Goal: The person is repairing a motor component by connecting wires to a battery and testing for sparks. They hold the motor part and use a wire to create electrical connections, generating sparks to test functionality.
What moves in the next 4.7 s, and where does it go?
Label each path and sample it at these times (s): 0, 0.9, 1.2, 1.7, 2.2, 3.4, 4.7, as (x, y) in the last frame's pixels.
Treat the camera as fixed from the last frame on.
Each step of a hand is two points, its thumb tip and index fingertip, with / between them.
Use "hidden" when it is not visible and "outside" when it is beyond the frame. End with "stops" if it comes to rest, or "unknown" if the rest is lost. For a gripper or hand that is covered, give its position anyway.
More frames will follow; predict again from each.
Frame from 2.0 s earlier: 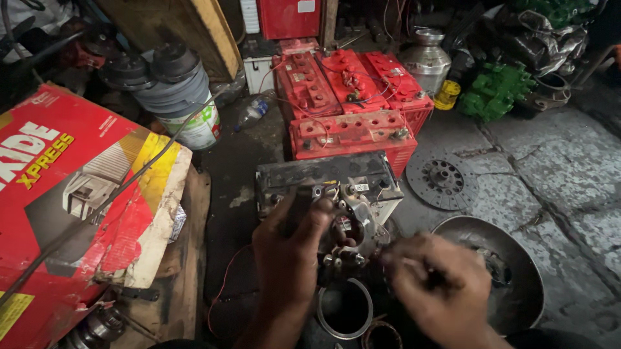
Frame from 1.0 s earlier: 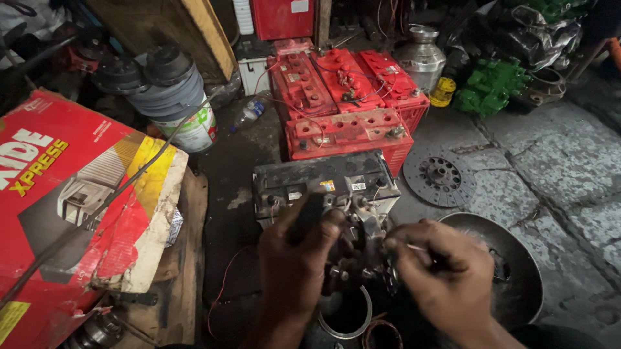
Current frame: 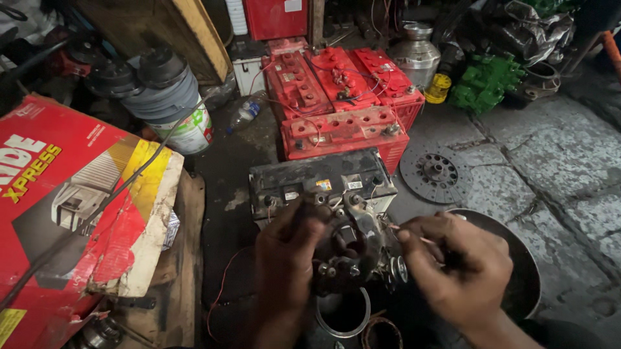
ring-shaped metal motor part (alternator rectifier): (343, 240) (343, 247) (344, 240) (328, 228) (334, 235) (333, 235) (325, 228)
thin pale test wire: (402, 230) (383, 250) (399, 241) (375, 258) (380, 260) (394, 260) (376, 259)
left hand: (317, 218)/(321, 201) (336, 228)/(336, 212) (325, 218)/(330, 219) (308, 207)/(314, 201) (322, 213)/(325, 208) (328, 214)/(320, 188) (296, 202)/(301, 191)
right hand: (409, 230)/(414, 225) (384, 256)/(384, 243) (397, 243)/(399, 235) (375, 273)/(373, 258) (367, 290)/(366, 284) (393, 287)/(402, 274) (364, 294)/(373, 283)

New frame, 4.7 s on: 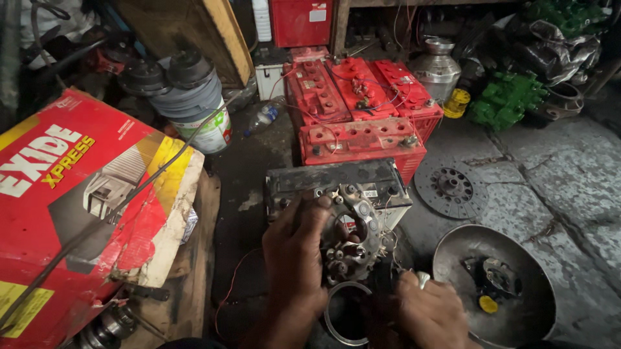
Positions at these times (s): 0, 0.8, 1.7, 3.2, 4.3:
thin pale test wire: (396, 267) (406, 268) (416, 276) (406, 278) (403, 253)
left hand: (320, 205)/(326, 195) (331, 215)/(336, 200) (336, 213)/(336, 204) (315, 202)/(325, 199) (322, 207)/(330, 200)
right hand: (382, 301)/(392, 290) (395, 293)/(406, 284) (407, 285)/(408, 268) (396, 286)/(397, 274) (411, 262)/(416, 251)

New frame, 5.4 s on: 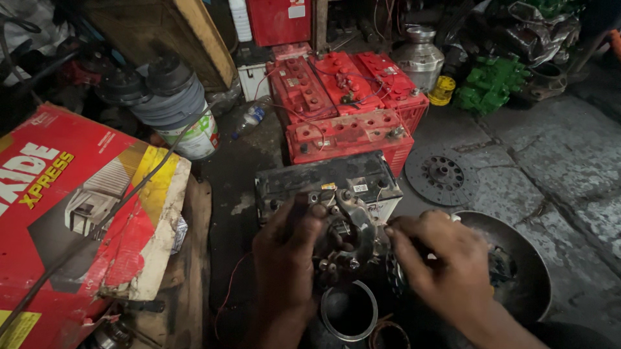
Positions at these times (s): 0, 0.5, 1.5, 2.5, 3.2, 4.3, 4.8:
ring-shaped metal motor part (alternator rectifier): (343, 237) (349, 239) hidden (354, 209) (340, 235) (336, 236) (330, 230)
thin pale test wire: (388, 227) (393, 224) (462, 204) (410, 203) (402, 225) (390, 269) (397, 258)
right hand: (397, 232)/(400, 226) (404, 225)/(406, 220) (409, 213)/(417, 212) (407, 221)/(407, 210) (411, 235)/(413, 229) (399, 303)/(397, 279) (399, 268)/(396, 258)

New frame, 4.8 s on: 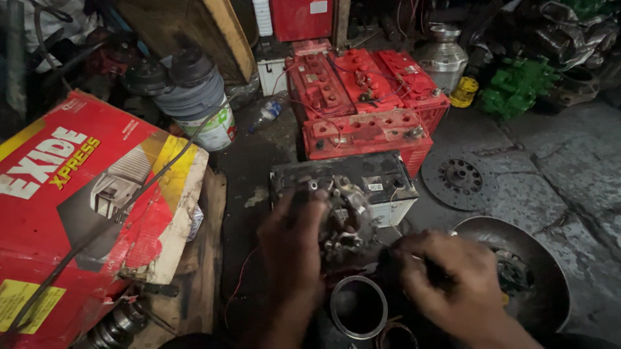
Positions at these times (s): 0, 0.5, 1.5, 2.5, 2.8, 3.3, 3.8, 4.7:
ring-shaped metal motor part (alternator rectifier): (340, 221) (336, 221) (337, 220) (345, 228) (349, 234) (359, 241) (363, 242) (370, 251)
thin pale test wire: (406, 252) (402, 267) (408, 260) (407, 237) (409, 233) (409, 229) (421, 218) (412, 225)
left hand: (318, 198)/(322, 191) (310, 193)/(314, 186) (310, 193)/(315, 181) (319, 201)/(326, 196) (325, 207)/(328, 196) (337, 212)/(340, 195) (343, 216)/(339, 198) (356, 223)/(358, 214)
right hand: (407, 263)/(405, 252) (400, 286)/(398, 269) (407, 271)/(405, 262) (419, 251)/(414, 239) (419, 240)/(419, 231) (417, 237)/(422, 226) (432, 226)/(436, 220) (425, 232)/(430, 218)

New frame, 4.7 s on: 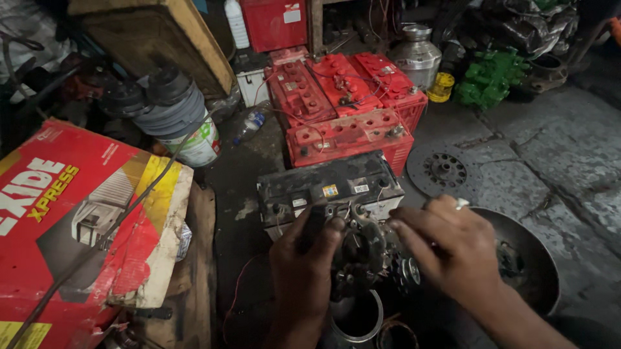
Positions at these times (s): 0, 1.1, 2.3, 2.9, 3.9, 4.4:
ring-shaped metal motor part (alternator rectifier): (351, 250) (389, 291) (392, 283) (380, 284) stops
thin pale test wire: (388, 222) (422, 186) (357, 217) (407, 225) (416, 235) (408, 232)
left hand: (336, 225)/(338, 216) (391, 282)/(380, 227) (384, 268)/(391, 265) (365, 262)/(368, 265) (369, 247)/(374, 242) (371, 247)/(377, 247)
right hand: (401, 227)/(404, 214) (430, 199)/(422, 198) (391, 232)/(375, 238) (425, 233)/(422, 231) (421, 253)/(416, 238) (410, 246)/(405, 252)

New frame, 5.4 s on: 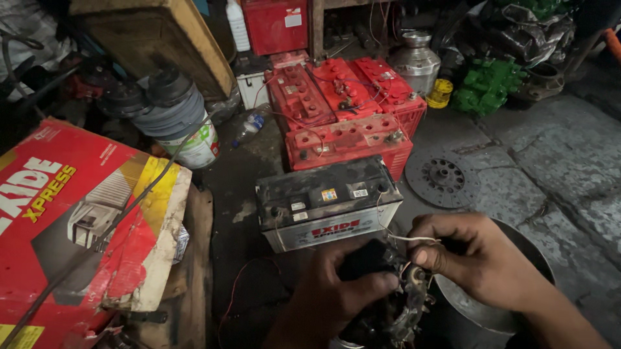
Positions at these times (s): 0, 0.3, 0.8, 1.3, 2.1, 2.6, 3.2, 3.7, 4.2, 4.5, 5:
ring-shaped metal motor part (alternator rectifier): (390, 291) (389, 286) (387, 281) (348, 247) (354, 255) (348, 248) (349, 246) (350, 248) (354, 243) (358, 237) (351, 251)
thin pale test wire: (415, 238) (414, 233) (410, 228) (415, 199) (426, 199) (411, 221) (440, 199) (440, 201) (441, 193) (436, 188) (434, 197)
left hand: (387, 280)/(387, 280) (383, 270)/(386, 256) (382, 275)/(378, 250) (332, 227)/(334, 225) (334, 234)/(338, 232) (322, 229)/(329, 222) (323, 227)/(332, 221) (327, 228)/(331, 222) (350, 230)/(348, 211) (362, 238)/(344, 201) (348, 236)/(340, 220)
right hand: (416, 258)/(414, 260) (412, 248)/(407, 254) (411, 244)/(406, 250) (434, 212)/(415, 208) (447, 207)/(444, 209) (423, 227)/(420, 228) (462, 204)/(462, 212) (456, 207)/(454, 212) (458, 205)/(458, 211) (454, 199)/(453, 205) (452, 210)/(451, 213)

